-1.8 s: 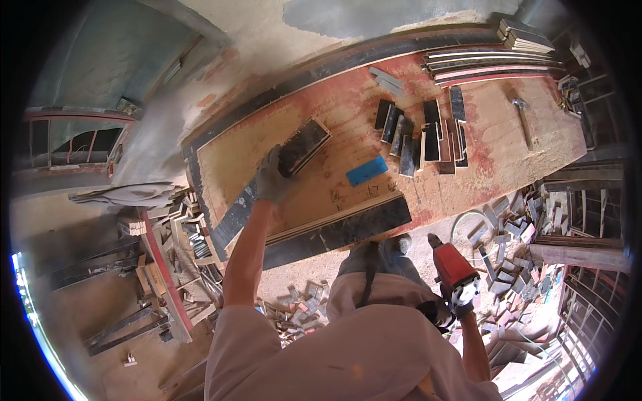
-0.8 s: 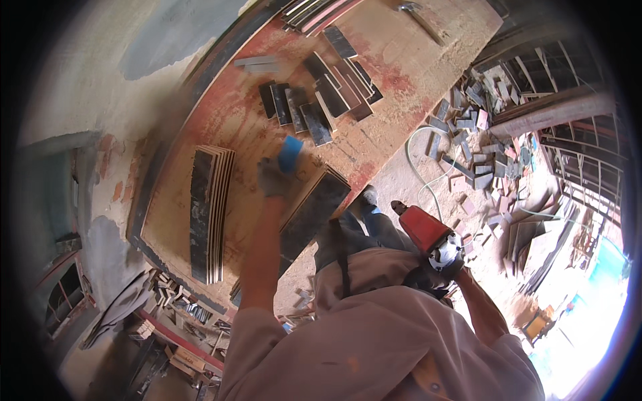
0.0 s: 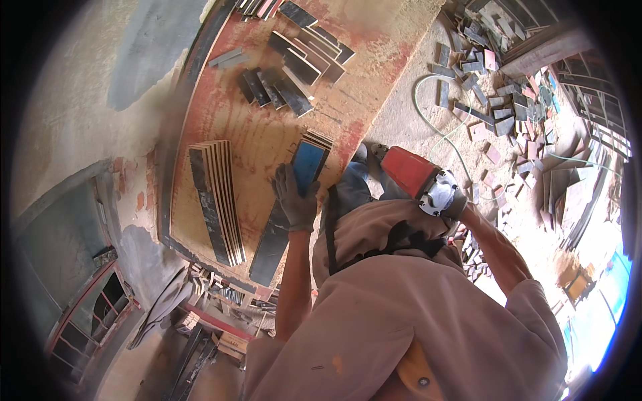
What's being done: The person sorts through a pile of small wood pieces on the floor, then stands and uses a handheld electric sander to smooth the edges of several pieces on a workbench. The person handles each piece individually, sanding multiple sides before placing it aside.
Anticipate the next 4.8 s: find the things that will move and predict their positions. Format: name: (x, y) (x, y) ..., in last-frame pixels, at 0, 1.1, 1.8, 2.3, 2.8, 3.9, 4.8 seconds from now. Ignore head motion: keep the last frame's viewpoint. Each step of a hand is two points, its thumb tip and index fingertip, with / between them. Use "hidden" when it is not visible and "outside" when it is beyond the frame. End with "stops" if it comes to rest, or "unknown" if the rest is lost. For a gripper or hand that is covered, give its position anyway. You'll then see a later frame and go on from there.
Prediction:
red pneumatic nail gun: (417, 177) (372, 177) (376, 178) (352, 195) (399, 171) (439, 192) (429, 168)
short blue plywood piece: (307, 166) (307, 166) (307, 163) (304, 166) (299, 174) (191, 169) (191, 169)
short black plywood piece: (294, 96) (294, 96) (294, 96) (294, 96) (294, 96) (291, 97) (272, 165)
long black plywood strip: (279, 223) (279, 223) (279, 223) (279, 223) (278, 227) (203, 209) (203, 209)
left hand: (318, 182)/(287, 165) (316, 183)/(290, 164) (317, 182)/(291, 163) (312, 194)/(288, 182) (308, 205)/(272, 190) (296, 114)/(279, 116) (284, 160)/(289, 157)
right hand: (416, 204)/(412, 189) (385, 186)/(367, 169) (386, 177)/(372, 168) (367, 211)/(349, 191) (411, 165)/(401, 170) (437, 216)/(440, 205) (428, 196)/(428, 181)

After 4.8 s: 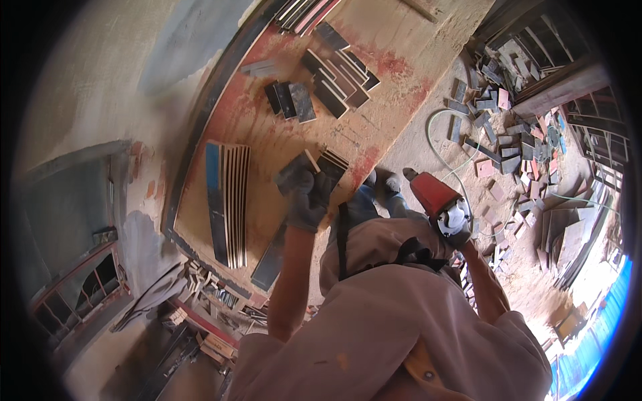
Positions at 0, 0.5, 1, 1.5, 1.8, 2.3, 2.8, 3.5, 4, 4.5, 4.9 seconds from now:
red pneumatic nail gun: (437, 198) (436, 198) (430, 202) (422, 199) (410, 198) (381, 194) (385, 194) (363, 211) (399, 197) (434, 193) (435, 213)
short black plywood piece: (297, 173) (322, 184) (326, 177) (327, 177) (326, 176) (326, 176) (328, 175) (323, 182) (314, 189) (217, 167) (213, 162)
long black plywood strip: (287, 229) (287, 229) (287, 229) (287, 229) (287, 229) (287, 229) (287, 229) (287, 229) (287, 235) (210, 215) (213, 203)
left hand: (306, 172)/(311, 170) (334, 195)/(302, 176) (335, 189)/(309, 174) (335, 189)/(309, 175) (335, 189)/(309, 176) (334, 189)/(311, 175) (335, 189)/(311, 174) (326, 206)/(304, 191) (316, 217)/(287, 196) (234, 195)/(207, 178) (251, 167)/(225, 156)
right hand: (433, 225)/(435, 211) (432, 225)/(431, 211) (430, 228)/(426, 214) (423, 222)/(420, 204) (415, 221)/(409, 195) (386, 206)/(374, 183) (397, 183)/(380, 186) (373, 220)/(366, 208) (416, 203)/(402, 205) (433, 219)/(433, 204) (431, 239)/(434, 223)

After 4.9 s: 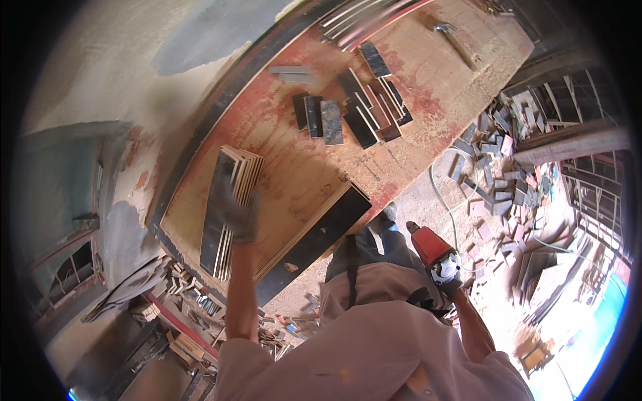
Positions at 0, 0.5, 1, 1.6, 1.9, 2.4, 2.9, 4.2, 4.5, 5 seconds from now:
red pneumatic nail gun: (433, 251) (430, 268) (428, 236) (428, 238) (425, 239) (417, 240) (393, 232) (371, 247) (376, 241) (434, 227)
short black plywood piece: (332, 122) (331, 123) (343, 217) (344, 210) (346, 207) (346, 206) (346, 205) (338, 215) (339, 213) (278, 188)
long black chipped plywood strip: (315, 242) (315, 242) (315, 242) (315, 242) (315, 242) (315, 242) (315, 242) (302, 263) (300, 261) (257, 248)
left hand: (261, 188)/(234, 171) (342, 141)/(317, 127) (335, 229)/(326, 206) (347, 225)/(324, 202) (344, 224)/(326, 199) (344, 224)/(326, 199) (344, 222)/(325, 198) (333, 236)/(318, 215) (334, 237)/(317, 215) (289, 218)/(256, 200)
right hand: (427, 276)/(430, 260) (422, 284)/(426, 271) (424, 263)/(425, 249) (424, 260)/(424, 248) (421, 262)/(424, 248) (418, 259)/(417, 235) (404, 231)/(390, 221) (381, 257)/(375, 245) (388, 255)/(380, 245) (434, 250)/(434, 239)

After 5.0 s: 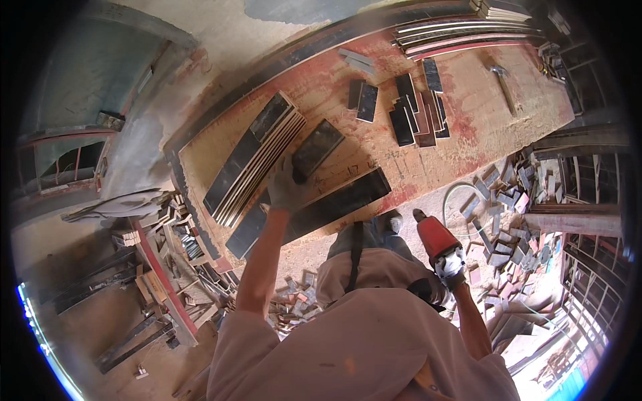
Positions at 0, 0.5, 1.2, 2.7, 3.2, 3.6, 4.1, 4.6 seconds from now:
red pneumatic nail gun: (438, 243) (443, 270) (436, 281) (416, 245) (399, 226) (398, 228) (380, 233) (385, 233)
short black plywood piece: (316, 147) (313, 143) (299, 144) stops
short black plywood piece: (367, 102) (367, 102) (363, 101) (371, 190) (371, 189) (371, 187) (364, 189) (363, 190)
long black chipped plywood strip: (275, 193) (273, 179) stops
long black plywood strip: (326, 211) (326, 211) (326, 211) (326, 211) (326, 211) (326, 211) (326, 211) (311, 222)
left hand: (312, 182)/(289, 153) (304, 170)/(288, 145) (368, 122)/(349, 106) (355, 206)/(350, 179) (355, 206)/(350, 177) (356, 206)/(351, 177) (344, 215)/(336, 189) (342, 217)/(334, 188)
right hand: (432, 264)/(435, 253) (433, 284)/(436, 281) (424, 298)/(429, 291) (414, 262)/(418, 244) (408, 231)/(402, 223) (413, 227)/(398, 221) (388, 242)/(382, 226) (396, 243)/(387, 233)

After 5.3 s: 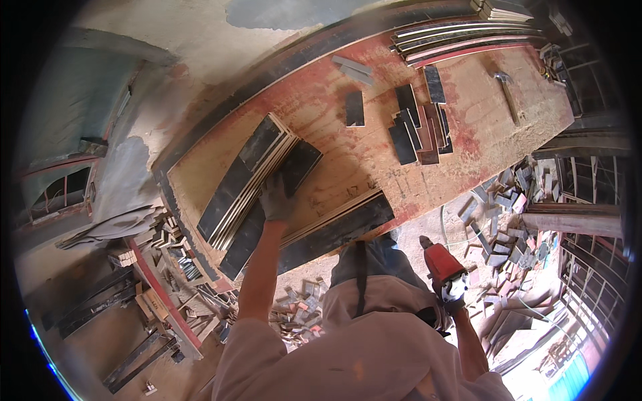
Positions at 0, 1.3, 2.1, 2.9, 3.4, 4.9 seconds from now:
red pneumatic nail gun: (443, 267) (432, 281) (426, 268) (414, 254) (401, 245) (426, 256)
short black plywood piece: (354, 108) (375, 207) (371, 213) (372, 209) (370, 210) (308, 190)
long black plywood strip: (326, 239) (326, 239) (326, 239) (326, 239) (326, 239) (271, 236)
left hand: (294, 194)/(278, 172) (367, 223)/(360, 193) (364, 228)/(354, 200) (363, 225)/(356, 199) (363, 224)/(355, 197) (301, 217)/(288, 192)
right hand: (441, 282)/(435, 279) (419, 300)/(426, 292) (416, 291)/(422, 277) (411, 275)/(415, 250) (404, 255)/(398, 244) (443, 267)/(429, 268)

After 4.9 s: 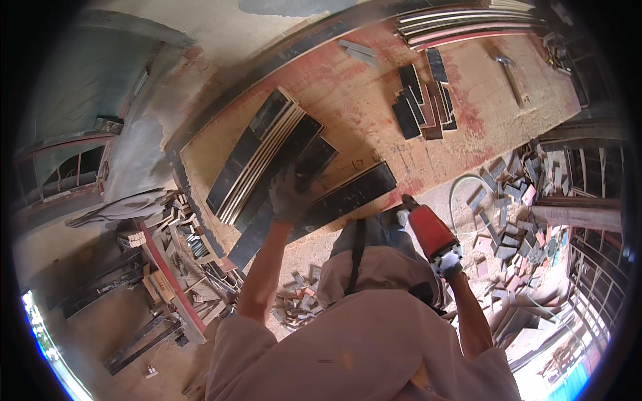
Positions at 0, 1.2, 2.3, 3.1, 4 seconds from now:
red pneumatic nail gun: (432, 235) (399, 235) (445, 240) (433, 254) (438, 263)
short black plywood piece: (314, 160) (375, 180) (301, 143) (297, 136) (297, 136)
short black plywood piece: (405, 119) (405, 119) (405, 119) (405, 119) (397, 136)
long black plywood strip: (276, 203) (320, 213) (267, 190) (272, 175) (272, 175)
left hand: (307, 188)/(295, 163) (365, 211)/(345, 174) (303, 172)/(281, 149) (344, 151)/(343, 132) (385, 146)/(391, 124)
right hand: (449, 247)/(435, 247) (407, 243)/(400, 228) (433, 271)/(438, 255) (422, 286)/(430, 271) (443, 269)/(438, 258)

